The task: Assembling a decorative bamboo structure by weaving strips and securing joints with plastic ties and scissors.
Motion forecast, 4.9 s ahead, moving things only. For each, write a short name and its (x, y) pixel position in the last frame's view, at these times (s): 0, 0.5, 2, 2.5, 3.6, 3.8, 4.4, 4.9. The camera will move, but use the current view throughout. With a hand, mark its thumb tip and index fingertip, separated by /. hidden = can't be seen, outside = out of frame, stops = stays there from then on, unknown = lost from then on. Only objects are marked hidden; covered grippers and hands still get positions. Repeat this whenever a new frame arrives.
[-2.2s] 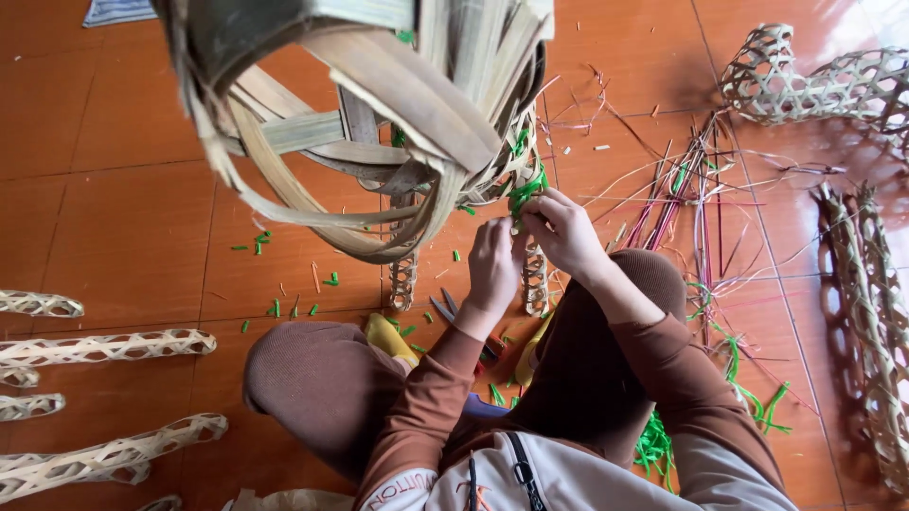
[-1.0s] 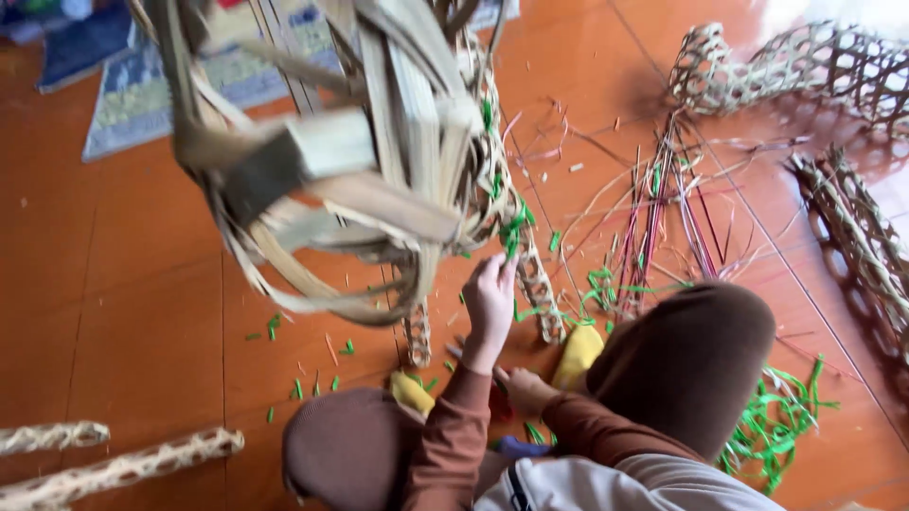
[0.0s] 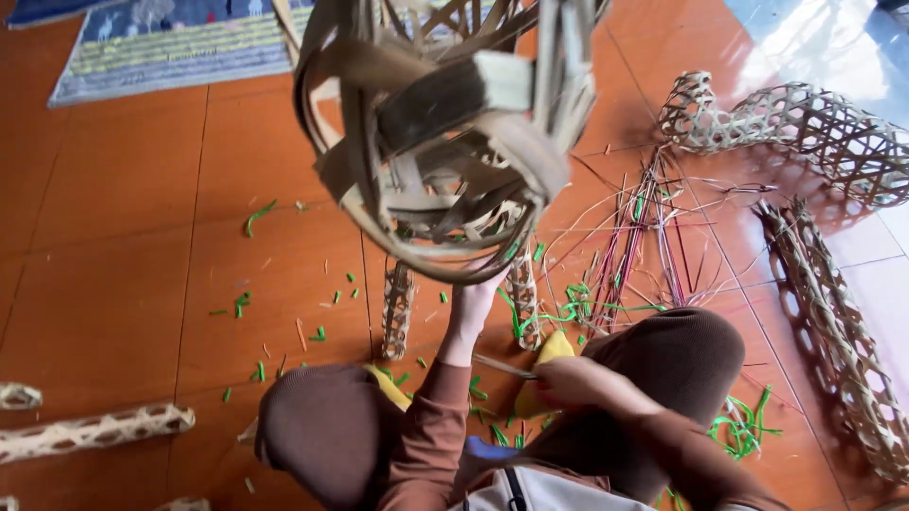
red-handled scissors: (528, 375) (578, 278) (449, 331) stops
woven bamboo animal frame: (454, 177) (454, 177) (454, 177) (432, 141) (427, 140) (428, 142) (425, 138) (414, 137)
long green plastic tie: (511, 307) (503, 293) (430, 262) (424, 243) (422, 236) (420, 236) stops
left hand: (506, 267)/(508, 255) (499, 265)/(507, 264) (403, 246)/(385, 214) (416, 235)/(397, 221) (400, 220)/(402, 219) (402, 216)/(401, 215) (398, 210)/(398, 207) (407, 218)/(396, 194)
right hand: (541, 396)/(545, 387) (573, 292)/(561, 282) (439, 275)/(440, 278) (434, 258)/(436, 264) (422, 241)/(421, 240) (420, 241)/(421, 240) stops

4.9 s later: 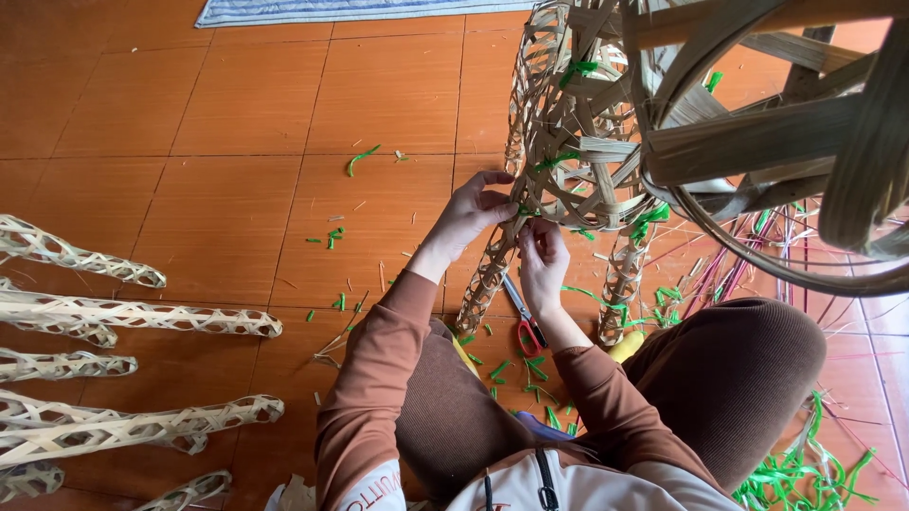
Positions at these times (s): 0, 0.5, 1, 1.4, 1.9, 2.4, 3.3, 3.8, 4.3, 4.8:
long green plastic tie: (525, 221) (525, 218) (521, 226) (610, 276) (606, 262) (610, 256) (534, 243) (526, 264) (514, 264) (545, 268)
left hand: (522, 208)/(512, 179) (521, 209)/(510, 175) (515, 204)/(505, 173) (517, 204)/(509, 178) (513, 194)/(510, 176) (502, 195)/(500, 179) (525, 241)/(527, 247) (519, 245)/(535, 240) (524, 245)/(536, 242) (539, 251)/(530, 257)
right hand: (524, 226)/(525, 227) (525, 227)/(525, 218) (516, 232)/(521, 216) (526, 214)/(520, 200) (527, 220)/(521, 198) (521, 217)/(519, 211) (537, 245)/(535, 249) (545, 256)/(540, 240) (536, 251)/(533, 253) (539, 251)/(537, 242)

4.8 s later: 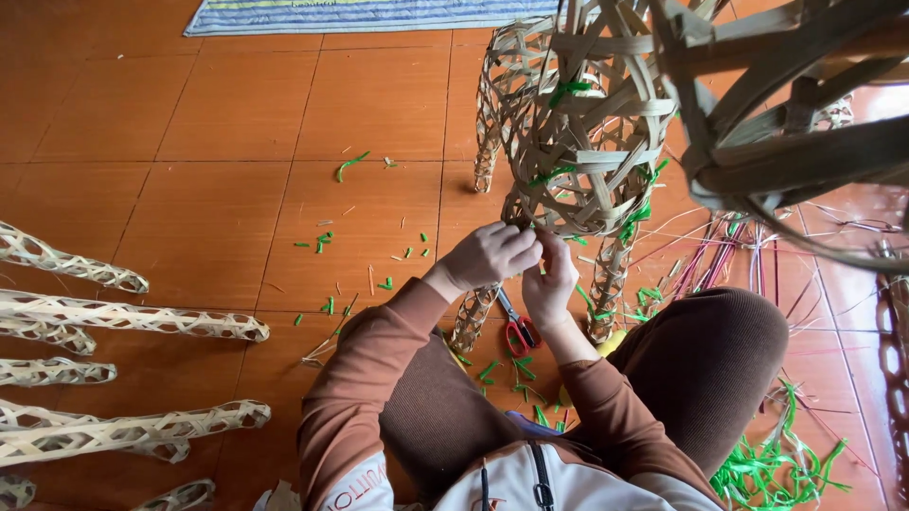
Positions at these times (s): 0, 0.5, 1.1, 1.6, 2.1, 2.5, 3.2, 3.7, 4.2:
long green plastic tie: (540, 261) (496, 275) (499, 282) (505, 291) (497, 292) (505, 294) (591, 294) (582, 292) (602, 336)
left hand: (534, 245)/(526, 251) (514, 241)/(511, 246) (515, 249)/(501, 259) (518, 262)/(512, 267) (512, 252)/(526, 253) (506, 251)/(522, 247) (508, 251)/(524, 254) (510, 251)/(523, 230) (509, 253)/(514, 254)
right hand: (534, 246)/(533, 236) (519, 246)/(517, 252) (530, 245)/(523, 251) (527, 256)/(524, 265) (538, 275)/(539, 279) (532, 278)/(533, 285) (534, 260)/(529, 251) (518, 259)/(519, 254) (529, 258)/(522, 257)

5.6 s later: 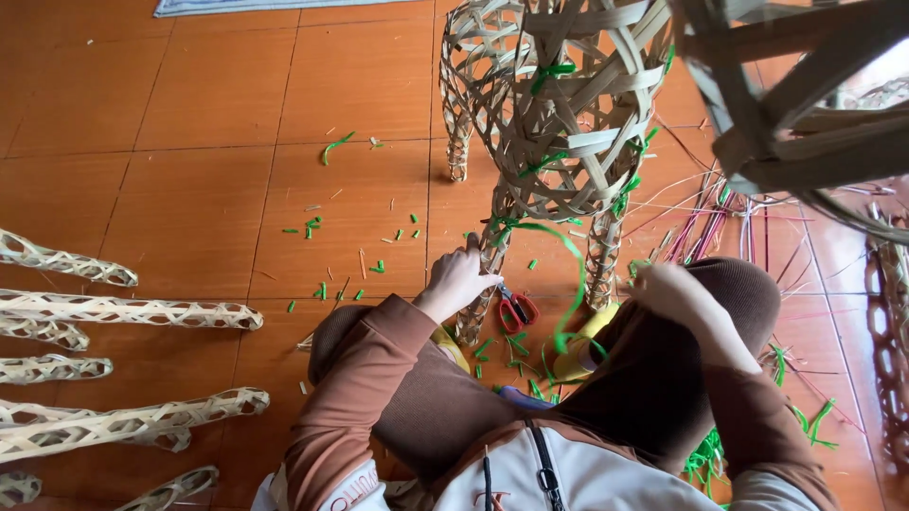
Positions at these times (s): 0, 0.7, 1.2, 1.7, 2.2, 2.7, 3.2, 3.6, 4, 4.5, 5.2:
red-handled scissors: (511, 304) (511, 304) (524, 310) (551, 322) (583, 273) (537, 296) (533, 341) stops
woven bamboo animal frame: (571, 121) (542, 97) (579, 101) (562, 94) (570, 87) (570, 87) (570, 87) (560, 73) stops
long green plastic tie: (575, 277) (575, 277) (571, 239) (512, 281) (479, 298) (482, 303) (514, 343) stops
left hand: (497, 273)/(470, 238) (475, 243)/(449, 202) (521, 209)/(516, 184) (488, 209)/(482, 205) (488, 211)/(492, 232) (489, 254)/(475, 253) (518, 92)/(525, 74) (521, 107)/(523, 91) (526, 118)/(522, 74) (534, 120)/(524, 69) (499, 113)/(517, 72)
right hand: (614, 298)/(630, 281) (526, 310)/(537, 313) (523, 335)/(521, 314) (541, 330)/(541, 322) (573, 275)/(548, 267) (523, 313)/(526, 302) (563, 187)/(556, 186) (560, 117)/(543, 113) (548, 114)/(550, 96) (548, 109)/(562, 76) (611, 114)/(592, 95)

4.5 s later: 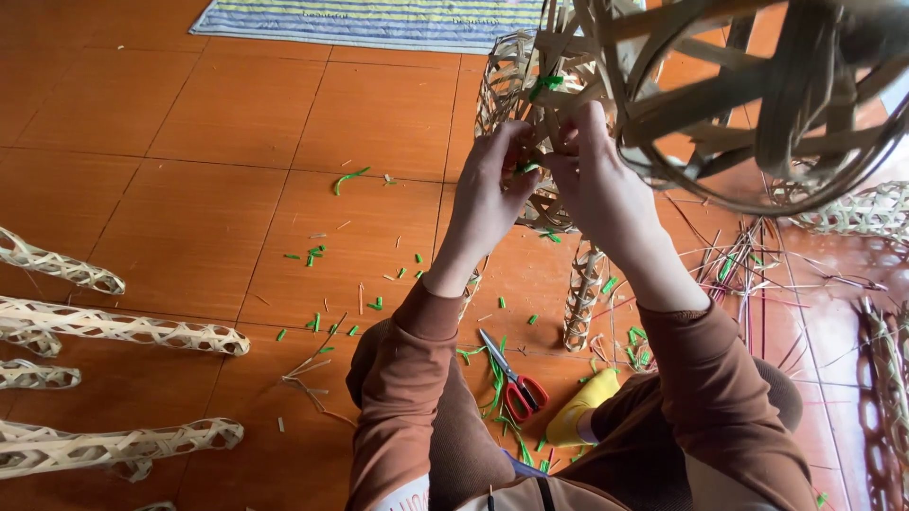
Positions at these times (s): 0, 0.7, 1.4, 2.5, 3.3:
left hand: (537, 171)/(532, 126) (506, 161)/(525, 127) (525, 150)/(521, 118) stops
right hand: (550, 163)/(565, 136) (605, 173)/(590, 155) (542, 158)/(548, 151) (559, 180)/(554, 168) (555, 162)/(549, 153)

